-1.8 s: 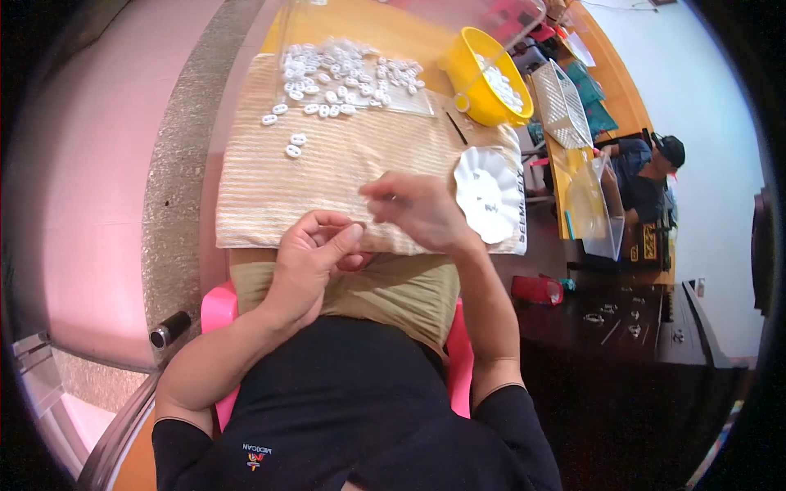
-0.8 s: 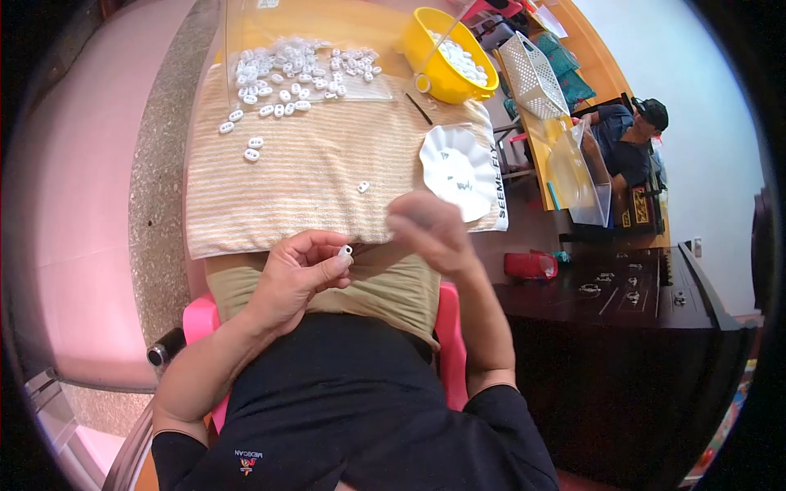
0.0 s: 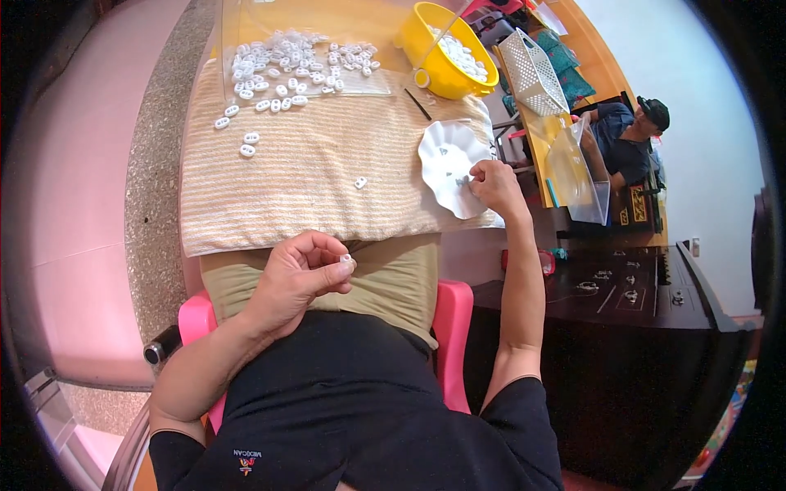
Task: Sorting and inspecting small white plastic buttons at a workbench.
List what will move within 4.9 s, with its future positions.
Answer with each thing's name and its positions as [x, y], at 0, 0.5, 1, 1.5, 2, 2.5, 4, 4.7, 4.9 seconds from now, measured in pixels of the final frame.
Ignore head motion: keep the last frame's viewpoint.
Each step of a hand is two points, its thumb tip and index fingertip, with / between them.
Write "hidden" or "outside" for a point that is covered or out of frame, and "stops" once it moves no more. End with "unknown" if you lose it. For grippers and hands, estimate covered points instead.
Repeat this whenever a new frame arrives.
small white plastic cord-lock insert: [346, 259] [343, 256] [342, 244] [341, 246] [341, 245] [341, 247] [337, 247] [331, 230] [321, 225]
tiny metal spring: hidden hidden hidden [349, 247] [348, 247] [348, 248] hidden [339, 228] [330, 221]
left hand: [349, 265]/[347, 257] [345, 263]/[343, 253] [339, 251]/[341, 238] [336, 251]/[340, 239] [336, 251]/[341, 239] [337, 250]/[341, 240] [338, 252]/[342, 242] [327, 238]/[330, 227] [317, 231]/[319, 220]
right hand: [477, 182]/[477, 173] [477, 185]/[475, 177] [389, 227]/[387, 224] [356, 246]/[354, 246] [356, 246]/[352, 245] [354, 247]/[351, 246] [347, 243]/[346, 254] [356, 213]/[353, 220] [344, 154]/[345, 154]

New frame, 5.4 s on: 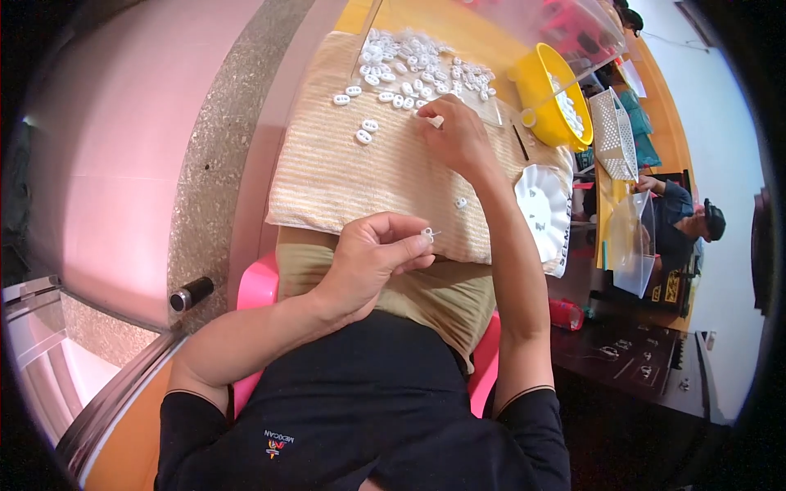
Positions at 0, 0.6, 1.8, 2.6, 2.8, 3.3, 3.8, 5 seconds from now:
white oval two-hole button shell: hidden [420, 119] [441, 159] [444, 225] [442, 226] [443, 231] stops
right hand: [429, 121]/[429, 111] [424, 125]/[428, 120] [444, 171]/[441, 152] [442, 241]/[438, 212] [441, 242]/[437, 213] [441, 244]/[438, 221] stops

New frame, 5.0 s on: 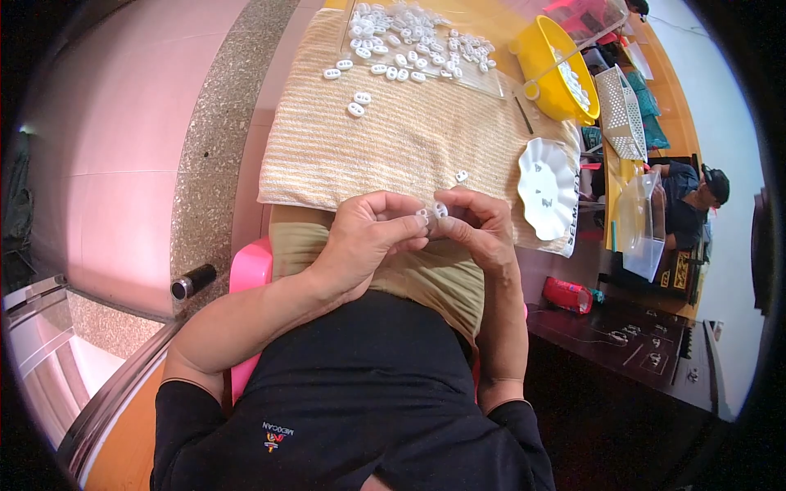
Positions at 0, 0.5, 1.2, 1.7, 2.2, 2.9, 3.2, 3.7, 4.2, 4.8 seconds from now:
white oval two-hole button shell: [440, 210] [433, 214] [435, 215] [437, 222] [439, 230] [442, 240] [457, 226] hidden hidden hidden
left hand: [420, 219]/[422, 209] [421, 220]/[424, 211] [426, 221]/[423, 214] [426, 226]/[425, 220] [434, 235]/[421, 232] [436, 242]/[423, 239] [437, 237]/[429, 236] [433, 231]/[427, 229] [436, 232]/[431, 233] [438, 237]/[432, 235]
right hand: [442, 222]/[436, 198] [434, 229]/[430, 202] [437, 229]/[431, 203] [440, 237]/[433, 210] [442, 251]/[437, 222] [440, 258]/[444, 234] [469, 225]/[469, 221] [595, 100]/[597, 97] [466, 84]/[467, 73] [453, 82]/[451, 76]

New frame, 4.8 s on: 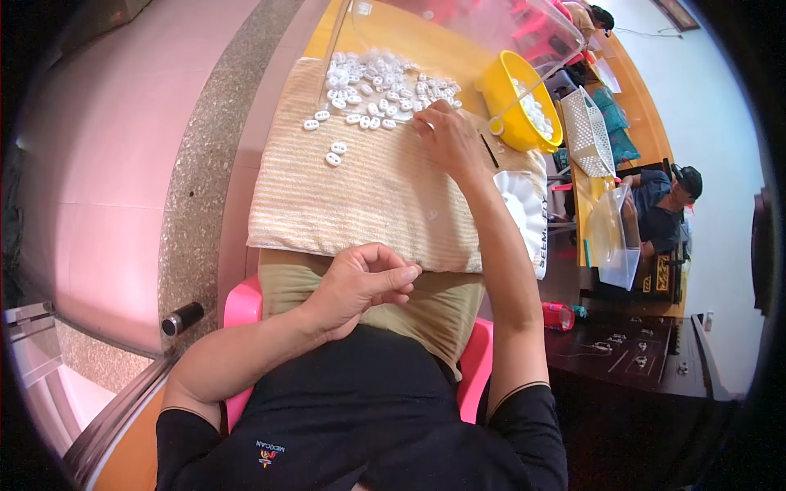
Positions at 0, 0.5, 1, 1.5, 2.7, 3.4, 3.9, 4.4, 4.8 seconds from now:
small white plastic cord-lock insert: hidden [391, 232] [403, 252] [400, 259] [400, 265] stops
left hand: [410, 272]/[406, 271] [384, 236]/[388, 236] [392, 254]/[395, 246] [393, 260]/[396, 250] [397, 266]/[402, 257] [397, 268]/[396, 261] stops
right hand: [422, 125]/[420, 119] [403, 236]/[404, 225] [417, 263]/[417, 253] [527, 229]/[529, 221] [523, 226]/[521, 224] [524, 224]/[524, 219] [521, 218]/[520, 214] [512, 210]/[513, 204] [518, 215]/[515, 210]

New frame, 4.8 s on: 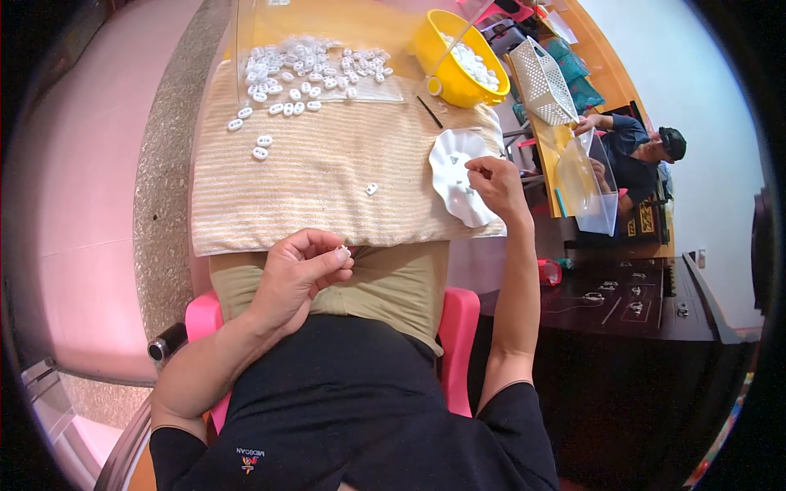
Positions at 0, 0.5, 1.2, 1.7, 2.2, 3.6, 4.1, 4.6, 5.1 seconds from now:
right hand: [474, 174]/[471, 169] [407, 215]/[403, 213] [363, 244]/[360, 244] [363, 246]/[361, 247] [363, 247]/[362, 247] [359, 237]/[357, 243] [365, 115]/[370, 116] [363, 97]/[368, 91] [368, 126]/[368, 121]

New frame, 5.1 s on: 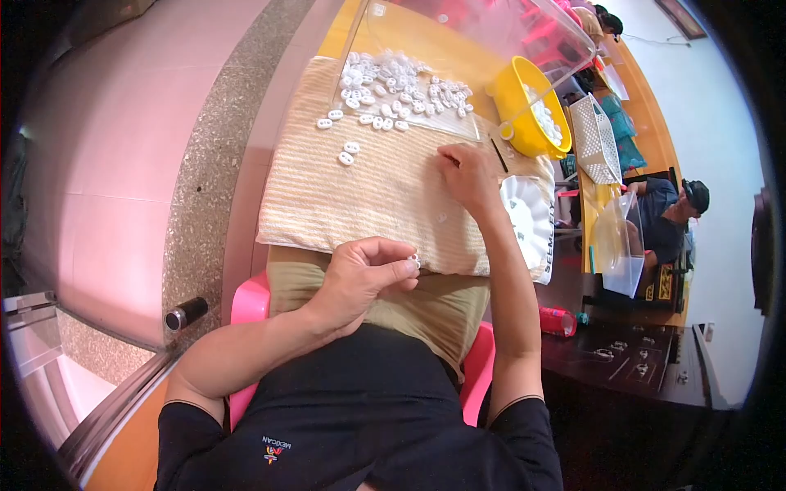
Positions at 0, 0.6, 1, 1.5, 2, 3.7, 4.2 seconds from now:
white oval two-hole button shell: hidden [444, 165] [438, 209] [427, 241] [426, 248] [421, 251] [429, 254]
right hand: [443, 156]/[443, 152] [447, 173]/[444, 157] [438, 219]/[435, 198] [428, 253]/[422, 229] [425, 262]/[419, 236] [423, 266]/[421, 256] [427, 267]/[426, 243]

